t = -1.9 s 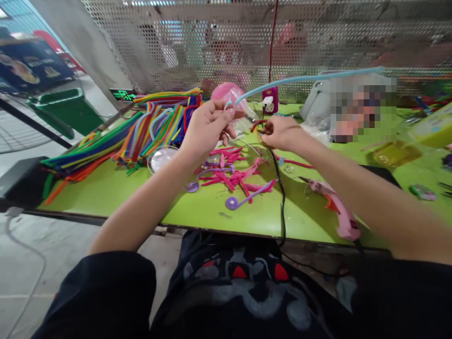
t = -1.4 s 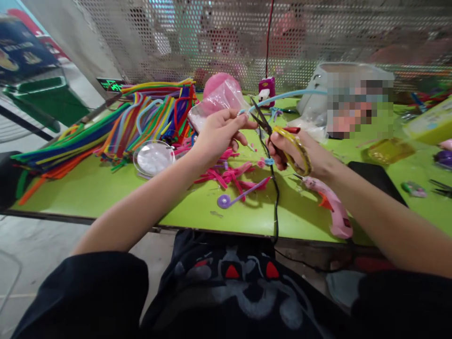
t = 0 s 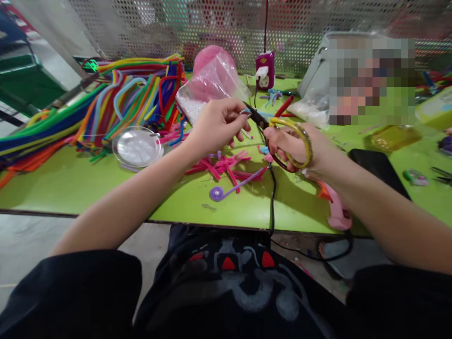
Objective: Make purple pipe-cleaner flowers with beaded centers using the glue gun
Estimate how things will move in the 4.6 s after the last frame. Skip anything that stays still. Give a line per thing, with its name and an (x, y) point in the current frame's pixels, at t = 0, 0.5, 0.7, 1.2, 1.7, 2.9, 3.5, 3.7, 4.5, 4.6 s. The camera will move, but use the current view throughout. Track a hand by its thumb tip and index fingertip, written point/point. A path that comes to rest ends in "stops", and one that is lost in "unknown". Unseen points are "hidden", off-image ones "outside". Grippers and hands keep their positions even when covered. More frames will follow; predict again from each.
red and yellow scissors: (279, 134) (267, 128) (261, 127) stops
long light blue pipe cleaner: (291, 124) (287, 144) stops
small pearl bead ring: (244, 112) (246, 114) (252, 114) (260, 137) (257, 141) (257, 142) (253, 133) (247, 142) (216, 193) (216, 192)
left hand: (246, 118)/(250, 122) (248, 119)/(244, 118) (251, 123)/(251, 127) (257, 136)/(256, 148) (250, 144)/(241, 155) (250, 149)/(253, 155) (254, 139)/(249, 151) (247, 147)/(237, 163) (211, 191)/(215, 188) (209, 192)/(215, 190)
right hand: (253, 128)/(277, 153) (262, 119)/(276, 125) (260, 127)/(258, 121) (261, 138)/(264, 139) (260, 143)/(253, 146) (258, 152)/(258, 151) (289, 135)/(291, 136) (282, 135)/(286, 134) (225, 188)/(223, 192) (223, 186)/(222, 192)

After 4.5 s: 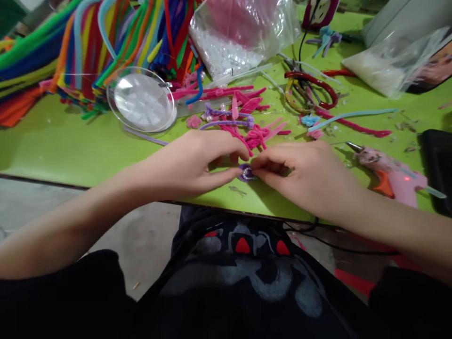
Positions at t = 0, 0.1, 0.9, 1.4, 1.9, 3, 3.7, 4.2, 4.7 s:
small pearl bead ring: (246, 173) (247, 172) (246, 170) (248, 170) (249, 169) (348, 157) (334, 160) (324, 159) (326, 161)
left hand: (242, 171)/(245, 168) (239, 172)/(246, 170) (242, 168)/(243, 174) (241, 165)/(244, 172) (240, 164)/(245, 168) (347, 154)/(326, 173) (326, 159)/(323, 173) (329, 160)/(319, 172) (325, 164)/(318, 175)
right hand: (257, 169)/(254, 173) (256, 166)/(252, 173) (256, 165)/(252, 171) (260, 165)/(257, 168) (260, 165)/(262, 160) (359, 160)/(351, 157) (364, 162)/(350, 169) (336, 163)/(316, 146) (341, 160)/(330, 174)

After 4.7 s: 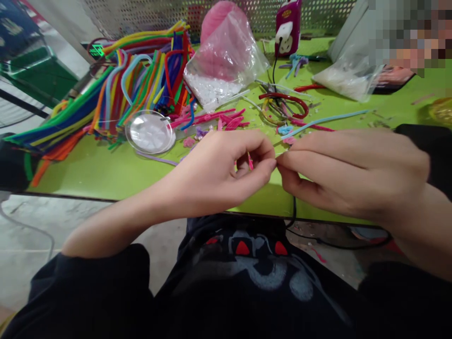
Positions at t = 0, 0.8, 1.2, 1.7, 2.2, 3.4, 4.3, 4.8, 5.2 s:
small pearl bead ring: (276, 162) (281, 161) (283, 160) (283, 157) (283, 154) (287, 131) (282, 141) (279, 156) (280, 148)
left hand: (272, 164)/(270, 173) (276, 167)/(273, 173) (289, 161)/(277, 168) (278, 168)/(275, 178) (290, 170)/(279, 173) (306, 147)/(274, 141) (284, 140)/(279, 139) (274, 168)/(288, 143) (290, 159)/(273, 155)
right hand: (282, 160)/(289, 172) (285, 157)/(294, 171) (287, 162)/(301, 176) (286, 167)/(303, 175) (295, 159)/(301, 172) (299, 126)/(295, 126) (300, 141)/(293, 148) (297, 144)/(291, 152) (286, 146)/(288, 146)

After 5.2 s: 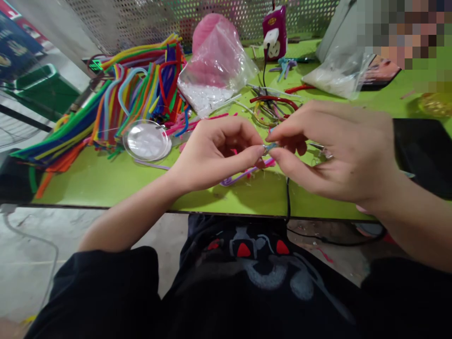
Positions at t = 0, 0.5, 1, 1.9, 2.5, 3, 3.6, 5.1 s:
left hand: (276, 159)/(260, 156) (259, 158)/(256, 162) (274, 156)/(269, 175) (256, 157)/(248, 169) (271, 153)/(253, 168) (264, 151)/(256, 168) (260, 152)/(255, 167) (258, 155)/(246, 166)
right hand: (272, 147)/(274, 147) (270, 149)/(275, 158) (272, 151)/(281, 158) (272, 151)/(266, 153) (278, 143)/(271, 147) (274, 141)/(274, 148) (271, 145)/(276, 152) (269, 150)/(267, 154)

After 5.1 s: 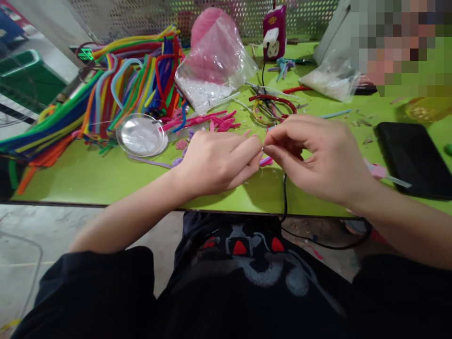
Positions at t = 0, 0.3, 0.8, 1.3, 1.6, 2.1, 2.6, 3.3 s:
red and yellow scissors: (270, 105) (270, 105) (263, 102) (312, 78) (286, 123) (290, 132) stops
small pearl bead ring: (263, 148) (250, 121) (229, 73) (226, 59) (247, 82) (256, 101) stops
left hand: (258, 153)/(245, 164) (260, 152)/(248, 159) (242, 78)/(236, 94) (251, 63)/(238, 94) (264, 84)/(250, 113) (259, 109)/(254, 126) (262, 108)/(250, 128) (275, 105)/(255, 126)
right hand: (269, 148)/(268, 152) (261, 147)/(265, 149) (263, 117)/(270, 111) (285, 89)/(303, 89) (263, 140)/(288, 128) (272, 148)/(303, 146) (281, 144)/(309, 150) (278, 140)/(301, 146)

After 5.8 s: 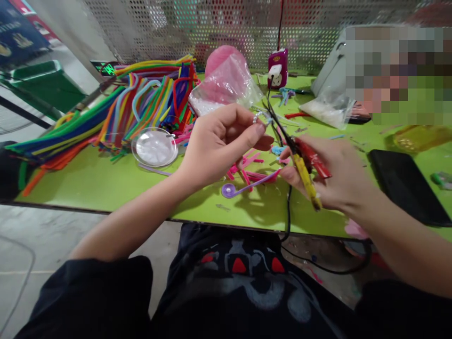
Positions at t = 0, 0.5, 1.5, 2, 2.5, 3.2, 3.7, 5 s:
red and yellow scissors: (298, 158) (293, 165) (311, 155) (289, 160) (290, 162) (321, 135) (287, 134) (293, 176)
small pearl bead ring: (257, 118) (260, 134) (248, 109) (262, 132) (262, 135) (257, 127) (260, 121) hidden
left hand: (276, 120)/(254, 135) (268, 146)/(262, 146) (257, 116)/(246, 125) (264, 143)/(256, 142) (269, 149)/(257, 145) (266, 138)/(248, 138) (270, 134)/(261, 139) (277, 160)/(271, 166)
right hand: (277, 169)/(298, 167) (278, 171)/(296, 177) (284, 163)/(314, 173) (283, 171)/(307, 169) (289, 172)/(310, 174) (298, 149)/(320, 150) (281, 155)/(294, 138) (273, 190)/(310, 177)

